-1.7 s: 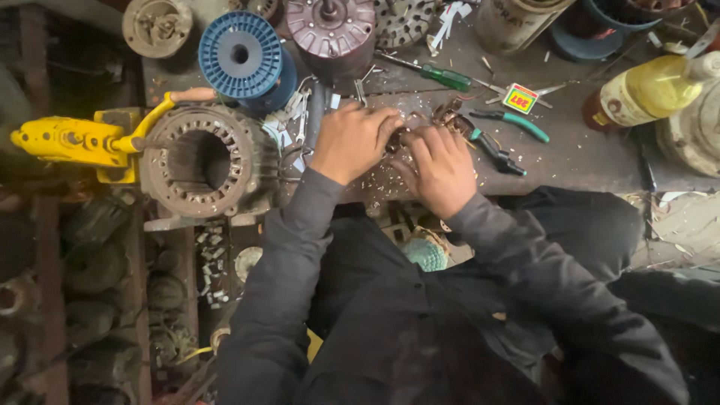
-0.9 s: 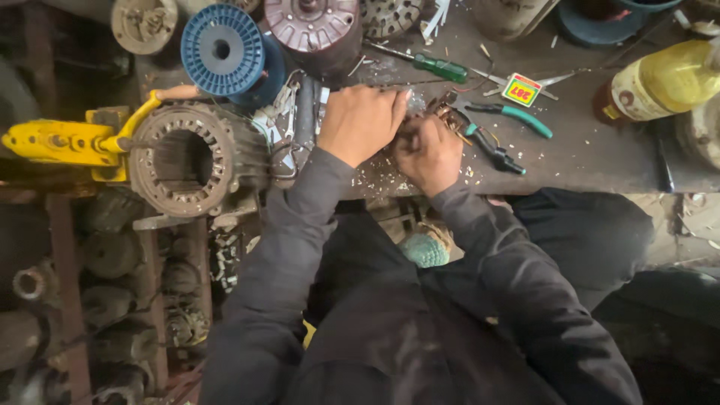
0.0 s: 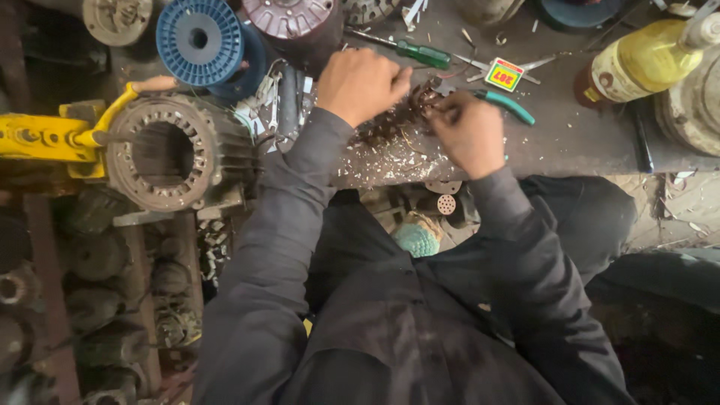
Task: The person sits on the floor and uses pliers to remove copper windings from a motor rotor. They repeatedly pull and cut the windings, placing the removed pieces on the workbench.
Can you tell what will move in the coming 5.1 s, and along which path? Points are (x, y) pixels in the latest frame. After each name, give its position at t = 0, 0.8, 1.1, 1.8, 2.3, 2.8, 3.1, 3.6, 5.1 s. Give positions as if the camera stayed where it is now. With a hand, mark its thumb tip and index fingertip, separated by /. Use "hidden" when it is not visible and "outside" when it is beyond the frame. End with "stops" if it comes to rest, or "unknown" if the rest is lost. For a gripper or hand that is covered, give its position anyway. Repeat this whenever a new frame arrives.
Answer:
motor rotor with copper windings and shaft: (382, 118) (345, 134) (343, 127) (340, 123) (339, 122) (333, 124) (331, 125) (334, 118) (333, 120)
left hand: (409, 72)/(384, 84) (321, 93)/(324, 108) (367, 143)/(347, 94) (345, 149)/(346, 108) (346, 147)/(343, 104) (344, 143)/(342, 102) (335, 153)/(320, 110) (342, 163)/(331, 141) (342, 157)/(322, 141)
right hand: (433, 113)/(444, 107) (374, 159)/(374, 133) (361, 169)/(365, 143) (359, 158)/(354, 143) (371, 169)/(355, 160) (388, 157)/(374, 142) (399, 127)/(402, 107) (364, 154)/(364, 141) (386, 159)/(380, 147)

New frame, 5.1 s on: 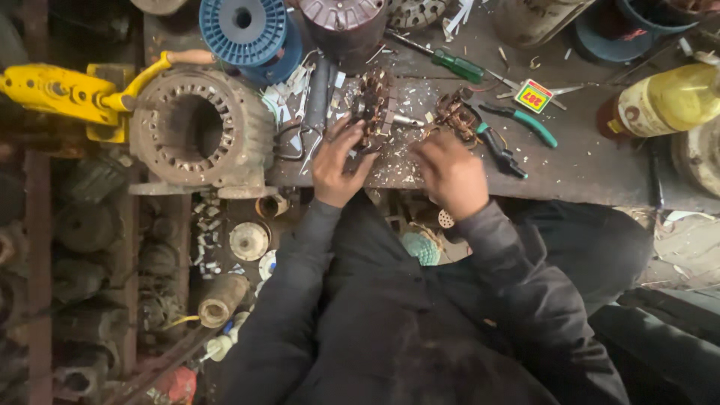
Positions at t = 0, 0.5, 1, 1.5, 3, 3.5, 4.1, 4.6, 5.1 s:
motor rotor with copper windings and shaft: (375, 111) (385, 114) (384, 113) (382, 118) (391, 110) (394, 107) (390, 107) (403, 102) (396, 108)
left hand: (376, 150)/(361, 131) (389, 144)/(377, 125) (385, 142)/(377, 131) (355, 131)/(357, 135) (370, 119)/(370, 115) (385, 107)/(378, 103) (376, 110)/(379, 103) (393, 104)/(383, 100) (381, 107)/(389, 92)
right hand: (420, 159)/(417, 146) (386, 170)/(398, 139) (387, 157)/(397, 144) (376, 166)/(387, 165) (426, 143)/(439, 128) (392, 137)/(410, 118) (396, 120)/(397, 104) (430, 129)/(412, 104) (419, 123)/(433, 116)

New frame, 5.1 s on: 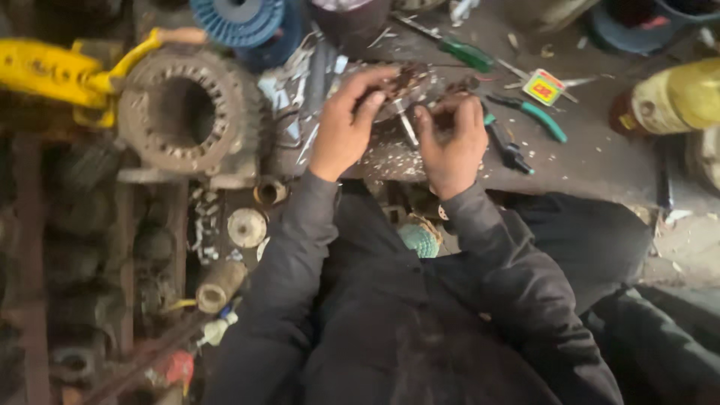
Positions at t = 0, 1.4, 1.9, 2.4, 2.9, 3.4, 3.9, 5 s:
small piece of copper winding: hidden (385, 136) (384, 139) (384, 142) (413, 129) (440, 116) hidden hidden
left hand: (382, 94)/(390, 77) (380, 109)/(378, 107) (371, 111)/(368, 108) (374, 108)/(373, 98) (381, 111)/(383, 102) (373, 114)/(385, 90) (379, 133)/(365, 114) (384, 135)/(388, 102)
right hand: (420, 112)/(435, 105) (382, 137)/(392, 145) (382, 134)/(397, 127) (385, 146)/(394, 138) (407, 134)/(422, 124) (443, 122)/(459, 106) (365, 152)/(390, 141) (399, 150)/(403, 143)

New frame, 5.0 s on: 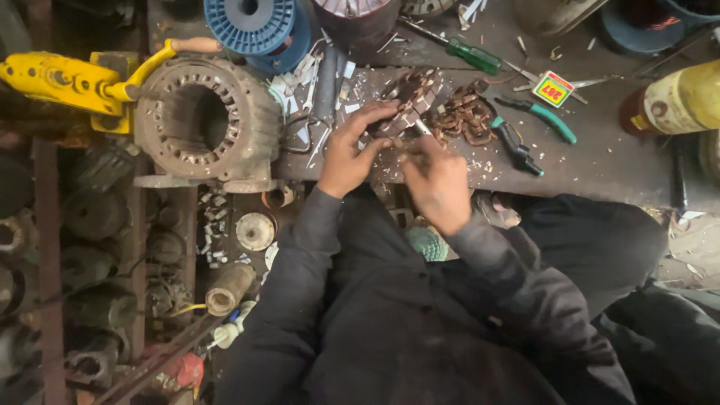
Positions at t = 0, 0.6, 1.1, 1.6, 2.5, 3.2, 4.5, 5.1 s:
motor rotor with copper windings and shaft: (407, 106) (410, 102) (408, 106) (412, 108) (411, 106) (390, 102) (392, 120) (389, 138)
green and black handled cutting pliers: (513, 123) (513, 123) (513, 123) (513, 123) (513, 123) (528, 116) (534, 128) (443, 205)
left hand: (389, 144)/(392, 111) (396, 144)/(377, 106) (395, 138)/(396, 97) (396, 140)/(415, 105) (394, 138)/(379, 118) (375, 103)/(363, 100) (392, 104)/(398, 75) (394, 127)/(395, 84)
right hand: (404, 159)/(408, 151) (461, 132)/(481, 119) (403, 140)/(413, 137) (414, 141)/(427, 131) (423, 137)/(434, 143) (493, 117)/(510, 99) (548, 122)/(539, 116) (444, 228)/(444, 202)

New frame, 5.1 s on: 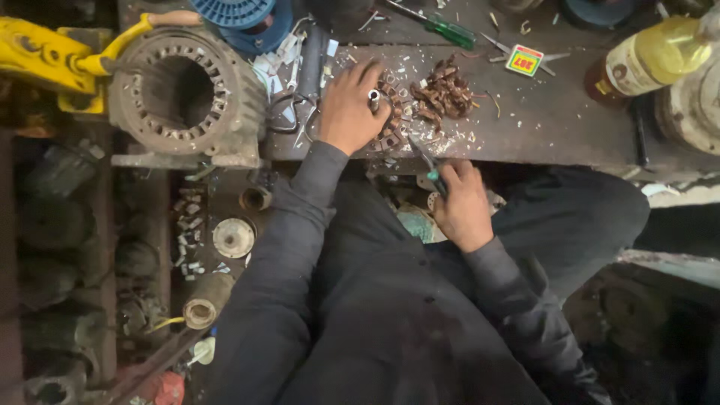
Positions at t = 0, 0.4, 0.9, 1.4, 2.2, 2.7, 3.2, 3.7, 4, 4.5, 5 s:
motor rotor with copper windings and shaft: (377, 113) (377, 111) (378, 113) (379, 111) (383, 129) (388, 127) (383, 123) (379, 121) (385, 127) (396, 127) (380, 125)
green and black handled cutting pliers: (434, 172) (433, 154) (423, 152) (421, 151) (423, 174) (423, 173) (420, 169) (415, 168) (421, 172) (420, 172) (413, 170)
left hand: (381, 101)/(380, 58) (391, 108)/(382, 70) (391, 109)/(381, 74) (390, 106)/(378, 70) (392, 130)/(389, 91) (392, 126)/(396, 83) (391, 130)/(391, 88) (393, 128)/(392, 88) (397, 124)/(396, 89) (401, 131)/(407, 94) (401, 123)/(392, 89)
right hand: (437, 196)/(435, 169) (439, 178)/(431, 156) (433, 166)/(431, 153) (428, 163)/(426, 149) (409, 175)/(433, 172) (416, 176)/(429, 163) (428, 192)/(426, 171) (402, 176)/(426, 170) (414, 173)/(426, 165) (414, 176)/(425, 158) (424, 190)/(424, 173)

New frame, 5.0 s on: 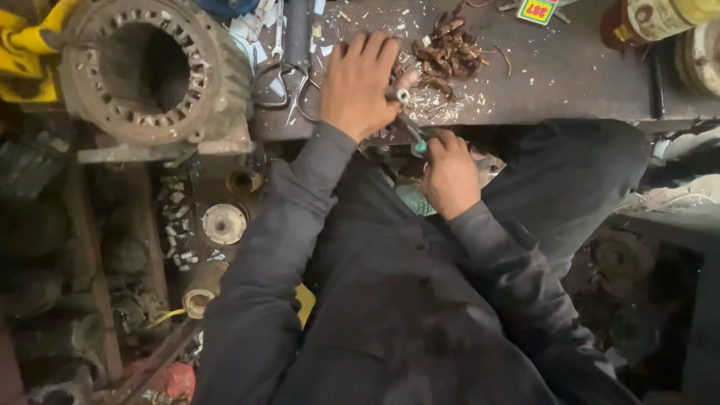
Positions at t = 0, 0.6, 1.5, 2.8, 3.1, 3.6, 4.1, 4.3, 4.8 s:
motor rotor with copper windings and shaft: (382, 92) (391, 94) (384, 101) (391, 82) (389, 72) (394, 70) (391, 84) (390, 85) (411, 84)
green and black handled cutting pliers: (420, 143) (428, 144) (428, 156) (446, 179) (449, 171) (500, 82) (488, 43) (505, 56) (490, 80)
left hand: (405, 90)/(396, 48) (414, 89)/(398, 51) (405, 57)/(394, 34) (407, 51)/(393, 31) (406, 46)/(399, 25) (408, 46)/(392, 23) (401, 64)/(397, 37) (402, 62)/(397, 34) (418, 55)/(418, 26)
right hand: (431, 165)/(431, 146) (413, 149)/(439, 144) (421, 147)/(433, 137) (433, 213)/(424, 187) (435, 204)/(435, 173) (505, 128)/(503, 82) (499, 86)/(489, 35) (510, 91)/(504, 47) (500, 114)/(487, 71)

